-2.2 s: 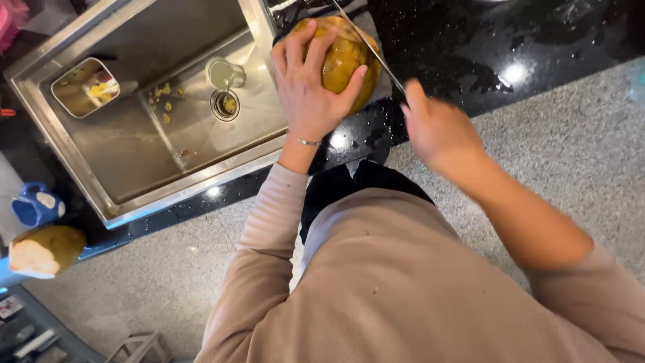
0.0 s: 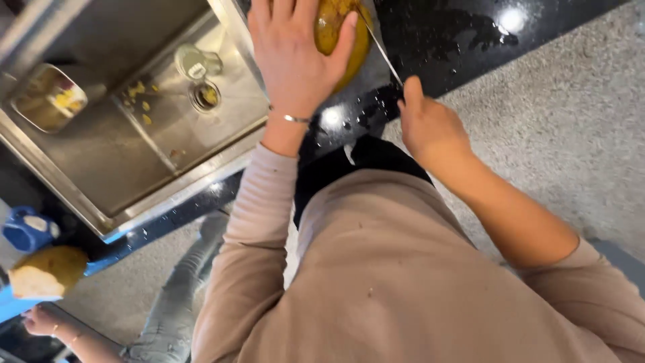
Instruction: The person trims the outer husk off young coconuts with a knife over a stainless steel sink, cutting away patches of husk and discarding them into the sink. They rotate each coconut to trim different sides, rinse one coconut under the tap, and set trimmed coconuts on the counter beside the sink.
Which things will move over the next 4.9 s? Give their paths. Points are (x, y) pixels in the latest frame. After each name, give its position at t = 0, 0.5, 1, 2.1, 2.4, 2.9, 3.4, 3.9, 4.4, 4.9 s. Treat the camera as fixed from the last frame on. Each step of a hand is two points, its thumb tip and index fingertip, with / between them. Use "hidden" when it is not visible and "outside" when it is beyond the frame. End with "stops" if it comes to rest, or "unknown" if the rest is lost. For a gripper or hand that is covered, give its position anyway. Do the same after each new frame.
green young coconut: (333, 40) (325, 21) (318, 1) outside (321, 9) (314, 16) (315, 17) (306, 9) (302, 2) (296, 7)
black-handled knife: (383, 54) (385, 37) (373, 3) (379, 5) (374, 11) (376, 31) (371, 21) (364, 10) (375, 23) outside
right hand: (393, 92)/(405, 79) (393, 73)/(406, 55) (387, 51)/(402, 39) (381, 54)/(398, 26) (373, 46)/(391, 26) (380, 74)/(398, 55) (370, 54)/(389, 37) (362, 39)/(382, 18) (374, 62)/(392, 43) (381, 12)/outside

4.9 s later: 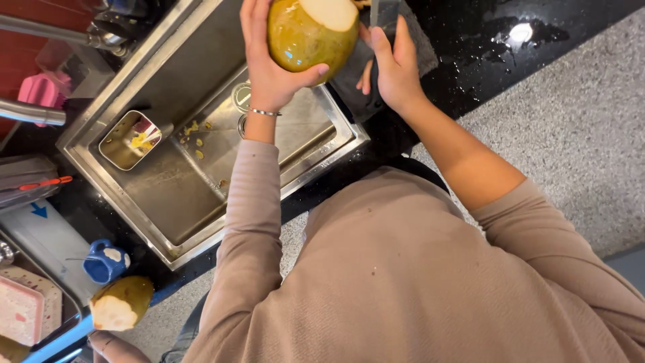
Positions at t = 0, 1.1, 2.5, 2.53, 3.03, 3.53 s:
green young coconut: (311, 35) (323, 42) (318, 37) (315, 40) (302, 50) (289, 48)
black-handled knife: (383, 20) (362, 36) (372, 33) (369, 35) (353, 44) (334, 51)
left hand: (328, 64)/outside (355, 61)/(322, 26) (332, 51)/(296, 14) (326, 54)/(290, 16) (312, 68)/(274, 32) (310, 53)/(266, 26)
right hand: (380, 32)/(376, 17) (385, 88)/(399, 78) (387, 73)/(395, 51) (386, 79)/(395, 57) (361, 74)/(374, 64) (357, 89)/(366, 82)

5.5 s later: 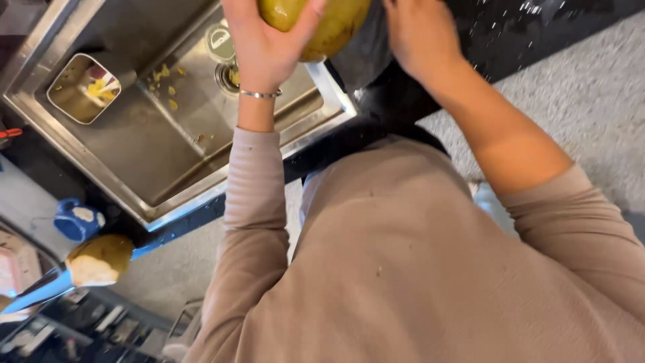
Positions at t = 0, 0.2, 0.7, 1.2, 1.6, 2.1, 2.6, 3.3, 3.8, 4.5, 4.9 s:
green young coconut: hidden (313, 29) (358, 20) outside outside outside (361, 2) (358, 11) (360, 20) outside outside
black-handled knife: hidden outside outside outside outside (423, 3) outside outside outside outside outside
right hand: (393, 15)/outside (410, 17)/outside (443, 28)/(442, 7) (445, 31)/(460, 20) (437, 45)/(452, 37) (439, 45)/(455, 26) (428, 27)/(441, 9) (415, 17)/outside (439, 12)/outside (463, 6)/outside (437, 25)/(454, 9)

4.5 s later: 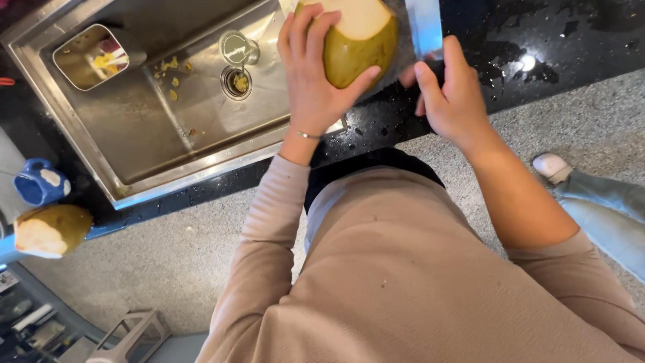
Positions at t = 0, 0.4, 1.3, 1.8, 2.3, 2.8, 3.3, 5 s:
green young coconut: (351, 38) (352, 34) (342, 12) (341, 21) (348, 23) (344, 40) (335, 45) hidden
black-handled knife: (425, 28) (385, 35) (386, 21) (386, 30) (394, 17) (442, 33) (418, 18) (404, 48)
slice of coconut husk: hidden hidden hidden hidden hidden outside (399, 56) (399, 56)
left hand: (375, 70)/(334, 17) (384, 62)/(353, 19) (368, 36)/(350, 3) (368, 33)/outside (364, 37)/outside (347, 74)/(331, 41) (352, 92)/(318, 60) unknown
right hand: (419, 67)/(425, 57) (399, 76)/(412, 67) (421, 86)/(427, 77) (425, 86)/(438, 75) (415, 56)/(423, 37) (438, 57)/(456, 46) (427, 62)/(442, 53) (406, 76)/(414, 63)

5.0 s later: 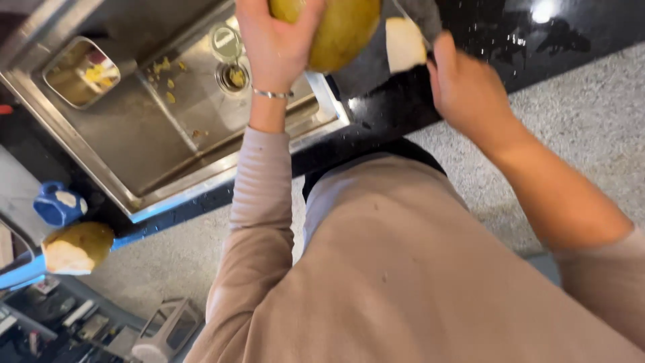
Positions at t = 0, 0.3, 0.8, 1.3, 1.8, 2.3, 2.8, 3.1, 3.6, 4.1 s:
green young coconut: hidden (325, 33) (313, 47) (349, 43) (345, 44) (341, 45) (347, 47) (347, 58) (327, 77) (320, 65)
black-handled knife: (413, 28) (413, 18) (413, 27) (424, 30) (384, 22) (379, 30) (386, 27) (397, 44) (446, 38) (386, 49)
right hand: (417, 59)/(425, 44) (410, 32)/(419, 18) (402, 51)/(397, 30) (415, 61)/(425, 50) (397, 67)/(415, 58) (404, 74)/(419, 65) (429, 78)/(435, 63) (426, 77)/(434, 59) (439, 57)/(455, 27) (401, 92)/(411, 74)

